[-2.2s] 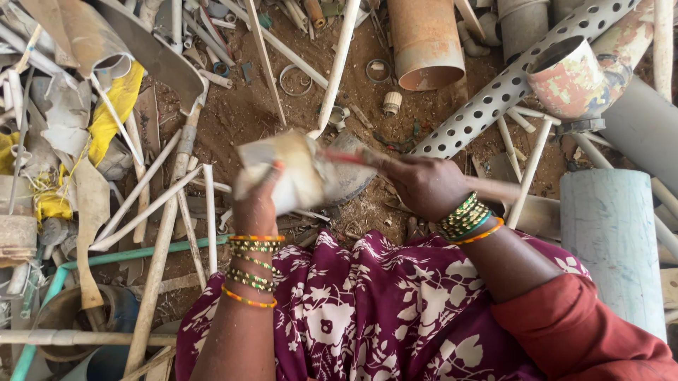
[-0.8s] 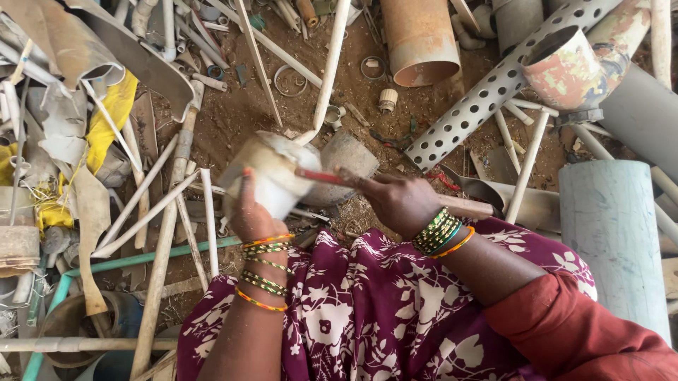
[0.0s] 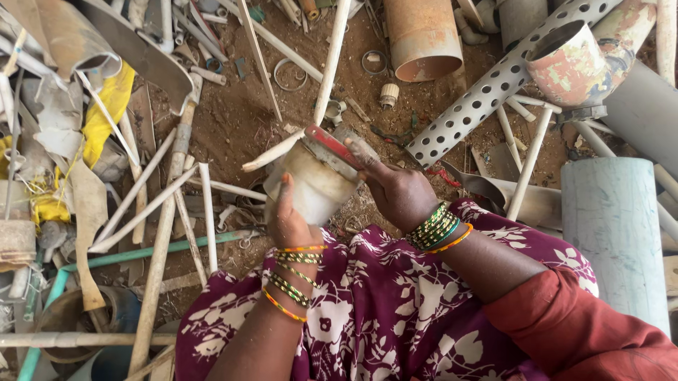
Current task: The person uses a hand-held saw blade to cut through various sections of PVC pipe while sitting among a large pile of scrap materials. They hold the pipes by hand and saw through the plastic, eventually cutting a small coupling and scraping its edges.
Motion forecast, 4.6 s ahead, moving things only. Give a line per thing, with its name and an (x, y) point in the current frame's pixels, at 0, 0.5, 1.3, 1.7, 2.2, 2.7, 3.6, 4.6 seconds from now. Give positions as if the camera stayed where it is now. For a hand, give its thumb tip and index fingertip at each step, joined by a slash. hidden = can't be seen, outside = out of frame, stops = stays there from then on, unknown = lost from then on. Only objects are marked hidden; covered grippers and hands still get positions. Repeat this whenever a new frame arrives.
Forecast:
white PVC pipe coupling: (314, 182) (306, 181) (309, 175) (306, 173) (306, 174) (324, 169) (279, 167) (327, 182)
red-handled saw blade: (376, 177) (377, 178) (379, 176) (378, 178) (376, 182) (388, 174) (425, 164) (385, 168)
left hand: (283, 176)/(290, 169) (288, 179)/(290, 183) (306, 181)/(311, 188) (315, 183)/(316, 182) (298, 179)/(301, 181) (329, 181)/(324, 173) (257, 161)/(254, 155) (309, 172)/(313, 160)
right hand: (363, 181)/(353, 151) (362, 184)/(351, 146) (368, 173)/(358, 140) (365, 176)/(357, 137) (364, 179)/(355, 143) (368, 160)/(372, 131) (385, 168)/(352, 148) (365, 166)/(365, 128)

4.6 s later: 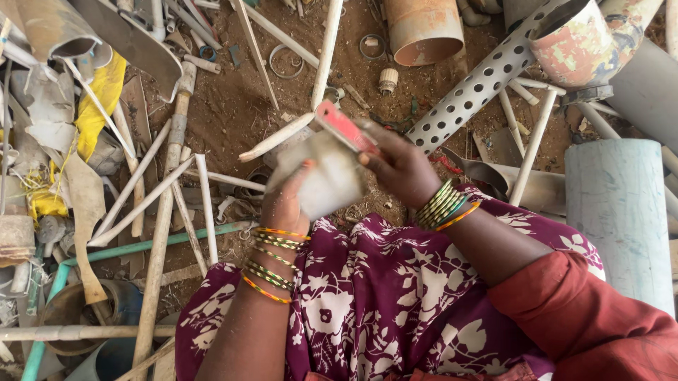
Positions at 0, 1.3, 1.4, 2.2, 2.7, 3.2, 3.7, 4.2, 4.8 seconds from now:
white PVC pipe coupling: (323, 175) (299, 165) (291, 165) (278, 167) (265, 161) (324, 165) (300, 153) (282, 155) (285, 162)
red-handled saw blade: (381, 159) (427, 144) (427, 151) (424, 155) (418, 158) (380, 161) (422, 149) (418, 165) (405, 197)
left hand: (304, 165)/(308, 152) (285, 156)/(286, 154) (276, 154)/(277, 153) (258, 152)/(261, 151) (232, 154)/(242, 148) (332, 173)/(326, 153) (301, 153)/(296, 147) (279, 149)/(274, 148) (281, 160)/(263, 161)
right hand: (361, 157)/(360, 118) (383, 141)/(361, 118) (380, 151)/(356, 130) (379, 157)/(347, 145) (377, 161)/(354, 157) (363, 165)/(366, 133) (377, 146)/(361, 113) (376, 159)/(344, 132) (370, 182)/(336, 153)

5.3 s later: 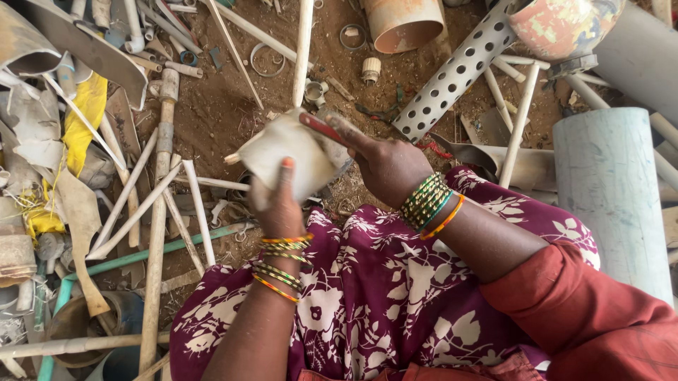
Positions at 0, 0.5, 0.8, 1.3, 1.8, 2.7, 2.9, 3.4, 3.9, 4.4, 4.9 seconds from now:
white PVC pipe coupling: (288, 157) (280, 161) (280, 160) (281, 152) (280, 159) (280, 164) (284, 164) (275, 161) (279, 165) (276, 165) (272, 169)
red-handled saw blade: (387, 167) (412, 173) (414, 170) (400, 139) (421, 139) (424, 146) (419, 141) (421, 148) (417, 147) stops
left hand: (285, 160)/(280, 158) (273, 160)/(263, 151) (274, 159)/(266, 151) (274, 148)/(268, 138) (277, 152)/(275, 143) (275, 152)/(271, 144) (280, 154)/(276, 145) (268, 153)/(260, 149) (270, 153)/(265, 145) (267, 156)/(262, 150) (263, 154)/(258, 147)
right hand: (350, 153)/(332, 118) (356, 158)/(336, 133) (355, 157)/(337, 132) (370, 130)/(360, 107) (366, 144)/(336, 123) (360, 148)/(333, 130) (363, 139)/(327, 120) (364, 144)/(323, 134) (359, 150)/(325, 128) (359, 151)/(324, 130) (359, 158)/(325, 139)

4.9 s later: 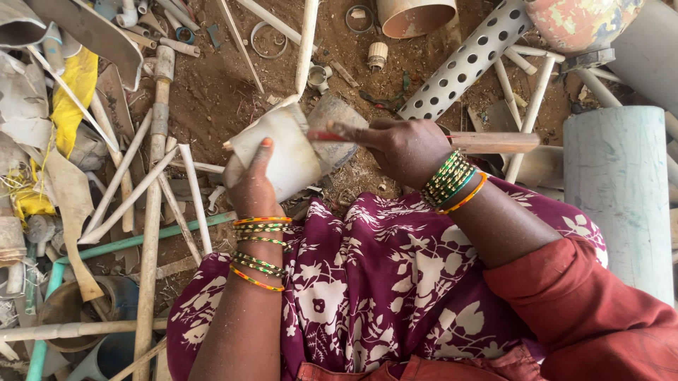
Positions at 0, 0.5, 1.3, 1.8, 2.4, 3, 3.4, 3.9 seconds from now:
white PVC pipe coupling: (275, 153) (273, 153) (281, 123) (264, 131) (263, 122) (284, 139) (274, 125) (356, 177)
red-handled saw blade: (424, 139) (425, 133) (404, 134) (415, 131) (396, 135) (392, 138) (439, 111) (436, 101)
left hand: (267, 138)/(262, 131) (256, 139)/(255, 132) (243, 132)/(258, 117) (243, 133)/(240, 117) (212, 133)/(233, 110) (206, 148)/(245, 132) (210, 126)/(232, 110) (334, 178)/(347, 167)
right hand: (365, 145)/(331, 124) (364, 142)/(329, 132) (364, 120)/(348, 88) (359, 136)/(332, 111) (361, 124)/(359, 89) (379, 120)/(371, 85) (459, 59)/(458, 33) (468, 50)/(469, 30)

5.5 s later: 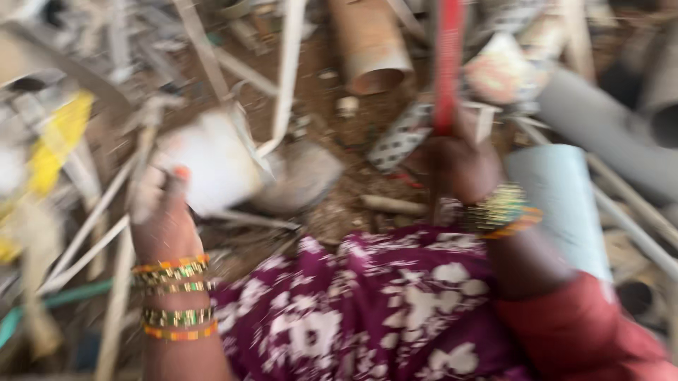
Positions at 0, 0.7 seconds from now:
white PVC pipe coupling: (212, 162) (237, 175)
red-handled saw blade: (444, 106) (375, 193)
right hand: (433, 143)/(425, 125) (384, 205)/(336, 182)

